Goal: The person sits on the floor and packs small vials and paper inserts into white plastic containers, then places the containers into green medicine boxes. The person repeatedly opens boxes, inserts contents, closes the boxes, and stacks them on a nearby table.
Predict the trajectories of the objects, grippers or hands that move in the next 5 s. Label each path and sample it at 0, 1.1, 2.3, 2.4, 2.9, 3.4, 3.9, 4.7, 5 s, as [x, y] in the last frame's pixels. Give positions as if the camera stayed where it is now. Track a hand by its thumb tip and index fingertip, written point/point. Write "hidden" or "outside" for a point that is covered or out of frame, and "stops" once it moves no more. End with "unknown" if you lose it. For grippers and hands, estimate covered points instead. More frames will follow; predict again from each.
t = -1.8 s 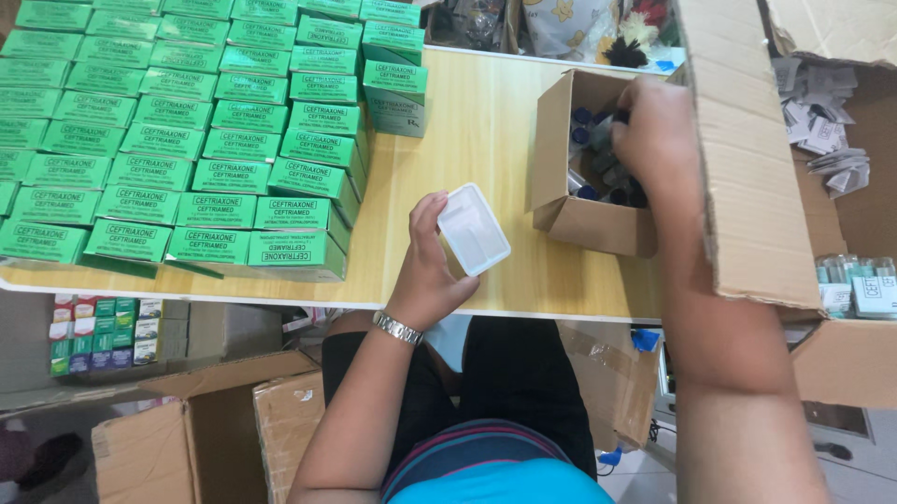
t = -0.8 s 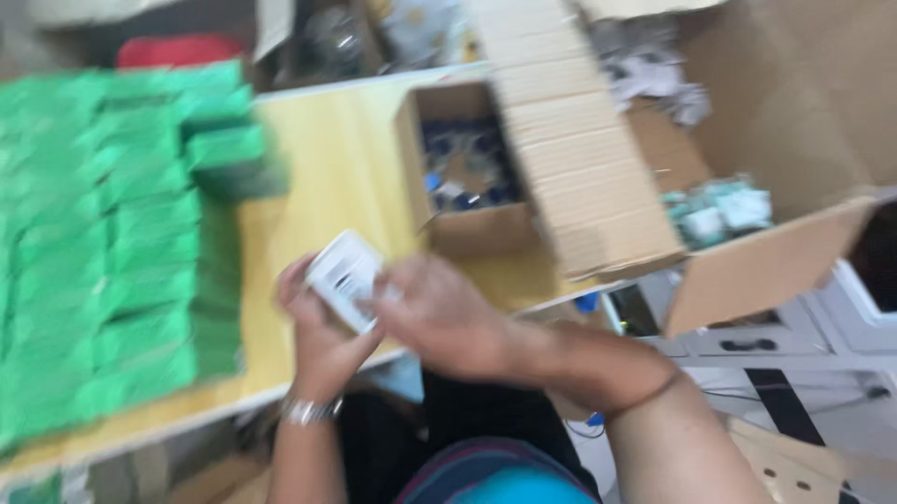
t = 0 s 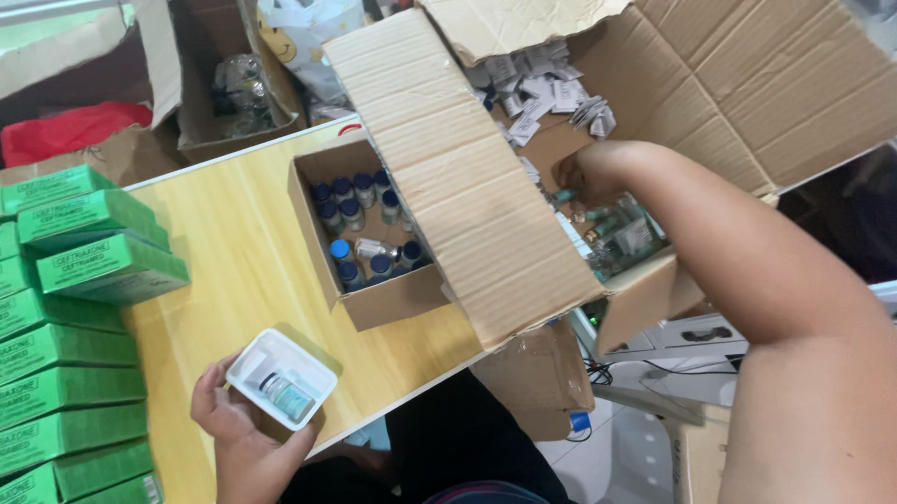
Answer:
white plastic tray: [282, 378] [290, 393] [273, 394] [270, 395] [275, 391] [276, 382] [279, 383] [278, 390] [268, 386]
glass vial with dark blue cap: [286, 395] [292, 407] [270, 410] [267, 411] [271, 409] [273, 398] [275, 399] [275, 408] [262, 402]
clear ampoule with teal label: [565, 196] [306, 391] [288, 388] [285, 390] [290, 385] [291, 375] [294, 376] [289, 387] hidden
folded white paper insert: hidden hidden hidden hidden hidden hidden [550, 159] [352, 479] [282, 378]
left hand: [310, 419]/[209, 368] [312, 428]/[249, 362] [299, 428]/[229, 367] [298, 429]/[220, 370] [309, 421]/[227, 359] [314, 409]/[230, 350] [315, 411]/[232, 349] [310, 413]/[227, 361] [296, 406]/[218, 357]
right hand: [580, 213]/[569, 193] [339, 409]/[317, 406] [337, 448]/[309, 433] [357, 483]/[340, 478] [551, 144]/[526, 135] [515, 142]/[522, 112] [526, 153]/[527, 131] [374, 460]/[350, 451] [291, 377]/[284, 353]

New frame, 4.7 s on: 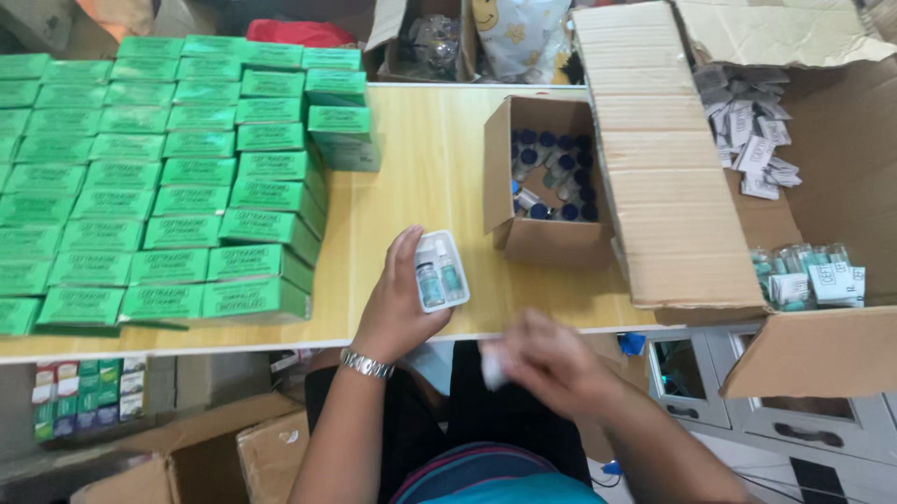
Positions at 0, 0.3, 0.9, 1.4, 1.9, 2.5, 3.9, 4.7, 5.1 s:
white plastic tray: [439, 270] [433, 263] [424, 260] stops
glass vial with dark blue cap: [429, 284] [422, 274] [410, 276] stops
folded white paper insert: [492, 364] [440, 264] [426, 265] stops
green medicine box: hidden hidden hidden hidden hidden hidden [191, 469] [372, 389] [382, 392]
left hand: [450, 303]/[417, 226] [442, 292]/[411, 220] [373, 383]/[325, 369] [294, 475]/[270, 465] [282, 474]/[279, 461] [309, 447]/[296, 439] outside [370, 421]/[328, 354] [375, 412]/[353, 378]
right hand: [513, 359]/[499, 342] [447, 266]/[450, 244] [428, 330]/[435, 326] [326, 454]/[298, 446] [314, 472]/[286, 459] [312, 464]/[290, 456] [263, 501]/[241, 423] [376, 388]/[378, 345] [391, 393]/[389, 357]

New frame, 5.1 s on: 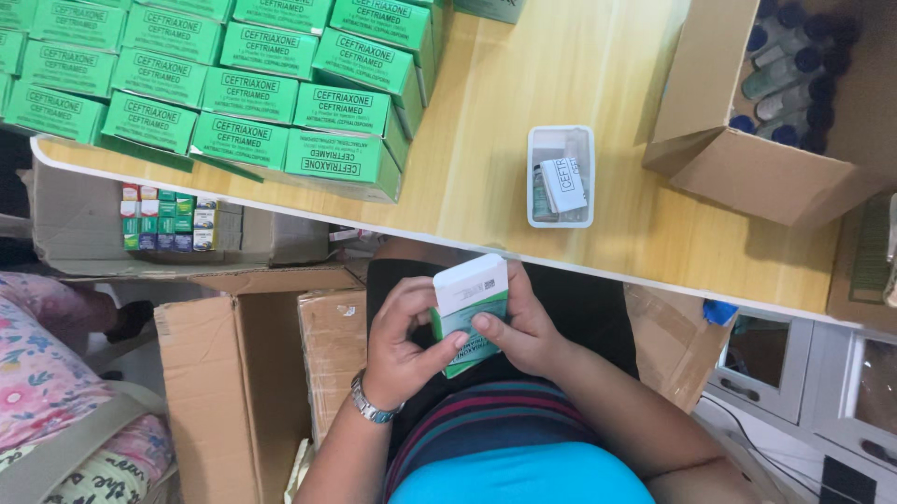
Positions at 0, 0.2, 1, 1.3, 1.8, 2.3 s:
green medicine box: [471, 319] [468, 325] [444, 306] [447, 305] [457, 308] [463, 310]
left hand: [462, 339]/[444, 300] [463, 339]/[444, 306] [459, 350]/[444, 350] [463, 351]/[449, 350] [475, 371]/[482, 365] [481, 369]/[484, 367]
right hand: [479, 321]/[479, 281] [479, 320]/[473, 286] [496, 334]/[489, 321] [499, 340]/[494, 328] [499, 338]/[490, 294] [510, 333]/[478, 307]

